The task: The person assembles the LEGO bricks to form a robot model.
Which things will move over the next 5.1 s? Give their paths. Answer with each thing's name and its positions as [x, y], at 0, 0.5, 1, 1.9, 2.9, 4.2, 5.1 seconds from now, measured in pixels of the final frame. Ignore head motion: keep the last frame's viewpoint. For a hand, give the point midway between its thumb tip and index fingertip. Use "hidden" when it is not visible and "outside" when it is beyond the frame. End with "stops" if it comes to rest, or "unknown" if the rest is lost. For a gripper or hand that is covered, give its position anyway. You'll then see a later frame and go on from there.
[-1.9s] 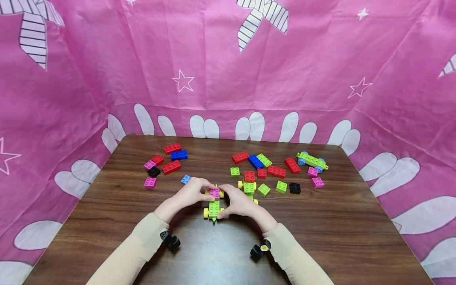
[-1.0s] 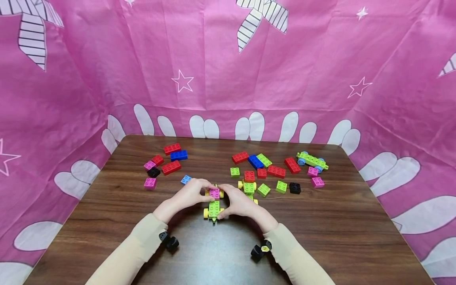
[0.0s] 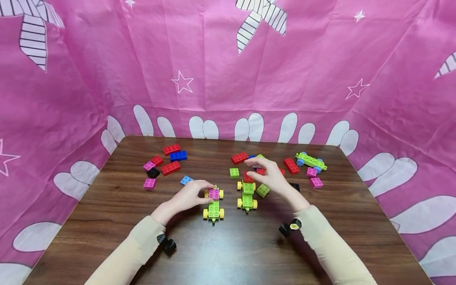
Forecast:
right hand: [250, 169] [264, 157] stops

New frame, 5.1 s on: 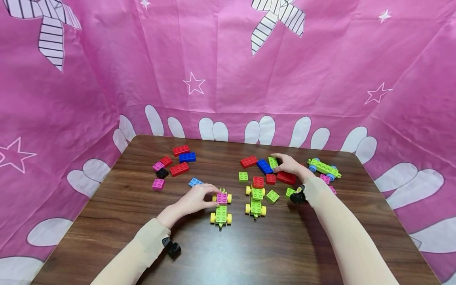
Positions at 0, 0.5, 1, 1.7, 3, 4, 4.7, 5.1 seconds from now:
long lime green brick: [274, 163] [275, 160] [277, 157] [271, 154] [234, 174] [223, 194] stops
right hand: [278, 163] [280, 159] [282, 155] [275, 153] [236, 175] [223, 196] stops

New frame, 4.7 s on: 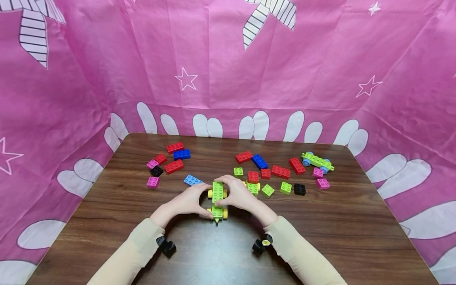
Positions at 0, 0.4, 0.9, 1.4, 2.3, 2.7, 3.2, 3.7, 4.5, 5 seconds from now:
right hand: [217, 194] [217, 194] [217, 194] [217, 195] [217, 194] [217, 195] [217, 195] [217, 194] [224, 184] [246, 168]

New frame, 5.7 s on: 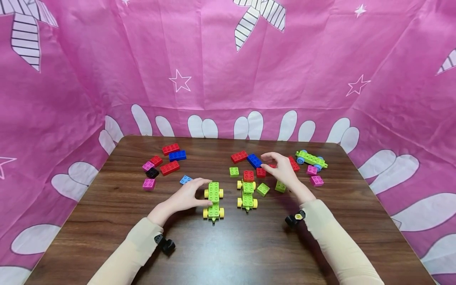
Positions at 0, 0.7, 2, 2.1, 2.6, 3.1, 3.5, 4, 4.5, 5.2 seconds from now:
small red square brick: [261, 172] [261, 172] [261, 172] [261, 172] [260, 172] [261, 170] [261, 165] [257, 159] [243, 159] [224, 170]
right hand: [267, 161] [264, 169] [265, 173] [265, 173] [265, 173] [265, 171] [265, 165] [260, 159] [246, 159] [226, 171]

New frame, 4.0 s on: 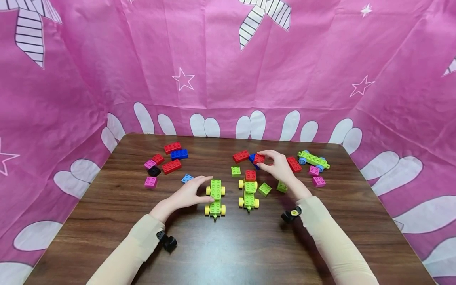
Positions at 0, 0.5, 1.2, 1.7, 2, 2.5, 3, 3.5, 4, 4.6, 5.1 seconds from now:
small red square brick: [259, 159] [246, 159] [227, 170] [218, 177] [217, 179] stops
right hand: [262, 159] [249, 159] [228, 171] [219, 178] [218, 180] stops

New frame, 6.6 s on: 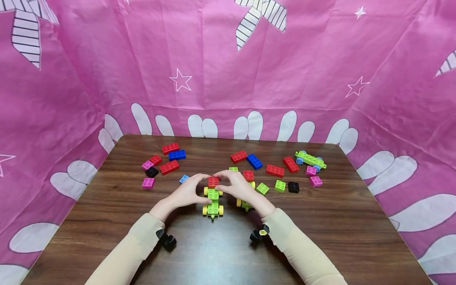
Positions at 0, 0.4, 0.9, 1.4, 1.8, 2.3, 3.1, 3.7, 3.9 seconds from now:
green toy car base with yellow wheels: [213, 204] [212, 200] [211, 191] [212, 183] [212, 179] stops
long lime green brick: [213, 192] [213, 188] [212, 180] [212, 172] [212, 168] stops
small red square brick: [213, 182] [213, 178] [212, 169] [213, 162] [213, 159] stops
left hand: [215, 190] [216, 186] [213, 176] [214, 168] [213, 164] [214, 163] [205, 168] [199, 179] [197, 181]
right hand: [218, 183] [218, 178] [217, 169] [217, 163] [216, 158] [216, 157] [217, 155] stops

